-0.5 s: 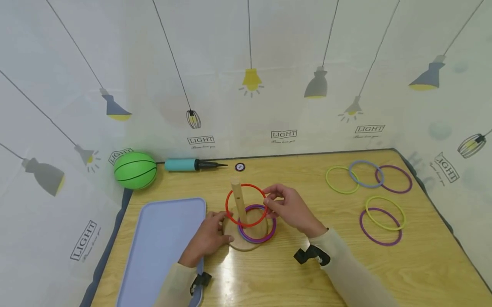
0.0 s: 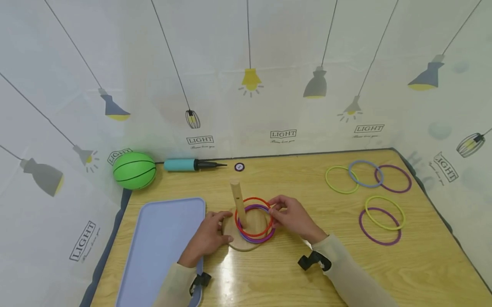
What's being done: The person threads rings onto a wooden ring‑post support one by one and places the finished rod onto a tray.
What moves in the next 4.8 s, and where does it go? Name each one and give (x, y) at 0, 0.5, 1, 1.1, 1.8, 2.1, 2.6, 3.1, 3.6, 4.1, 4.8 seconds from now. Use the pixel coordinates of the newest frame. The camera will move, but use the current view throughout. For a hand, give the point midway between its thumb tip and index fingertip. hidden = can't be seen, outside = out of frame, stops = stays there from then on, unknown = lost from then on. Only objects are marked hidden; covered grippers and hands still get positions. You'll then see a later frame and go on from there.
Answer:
right hand: (268, 206) (270, 209) (273, 210) (275, 208) (286, 204) (296, 201) (314, 191) (339, 187) (358, 185) (364, 193) (371, 197)

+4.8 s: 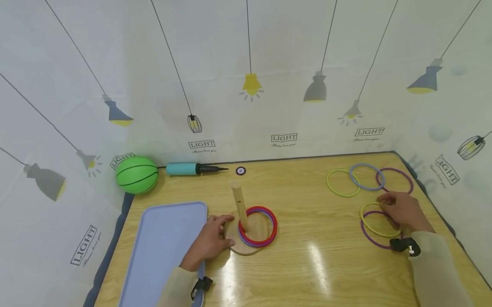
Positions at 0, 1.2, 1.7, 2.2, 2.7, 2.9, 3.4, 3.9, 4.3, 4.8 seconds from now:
yellow ring: (381, 220) (320, 194) (282, 187) (249, 189) (249, 206) (251, 213) (258, 223) stops
right hand: (372, 200) (333, 186) (301, 180) (270, 181) (265, 196) (267, 201) (272, 210) (272, 213) (288, 208) (334, 199)

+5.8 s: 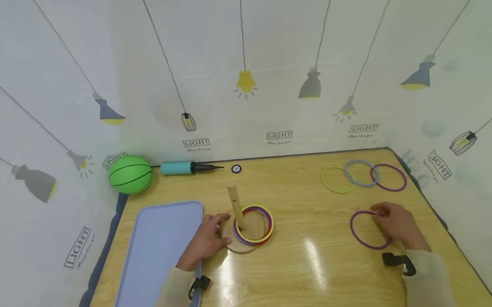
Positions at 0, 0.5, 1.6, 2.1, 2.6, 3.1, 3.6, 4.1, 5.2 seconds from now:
purple ring: (371, 229) (350, 223) (278, 182) (242, 194) (253, 211) (253, 222) stops
right hand: (367, 209) (354, 207) (296, 175) (262, 184) (268, 200) (267, 209) (266, 209) (284, 200) (366, 168)

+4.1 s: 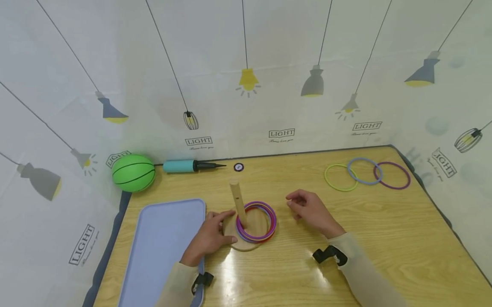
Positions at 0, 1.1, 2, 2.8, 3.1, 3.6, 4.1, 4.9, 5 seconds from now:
light blue ring: (364, 171) (364, 171) (361, 176) (327, 163) (304, 159) (250, 176) (246, 201) (256, 219) (256, 219)
right hand: (286, 199) (369, 166) (370, 174) (340, 159) (320, 155) (270, 166) (262, 188) (269, 204) (269, 204)

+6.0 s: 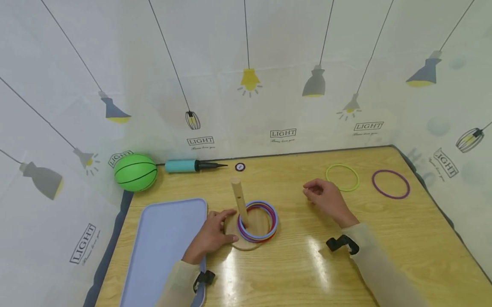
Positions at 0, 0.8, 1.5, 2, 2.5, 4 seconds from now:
lime green ring: (342, 177) (342, 178) (337, 181) (333, 188) (322, 184) (261, 172)
right hand: (301, 188) (338, 167) (343, 173) (340, 178) (332, 174) (284, 168)

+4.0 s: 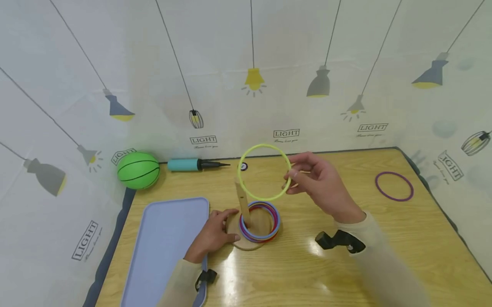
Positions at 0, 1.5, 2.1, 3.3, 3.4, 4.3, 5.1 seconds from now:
lime green ring: (264, 172) (260, 218) stops
purple ring: (394, 186) (394, 186) (394, 186) (394, 186) (394, 186) (394, 186) (384, 190)
right hand: (288, 168) (274, 205) (285, 198) (355, 174) (360, 173) (398, 177) (394, 188)

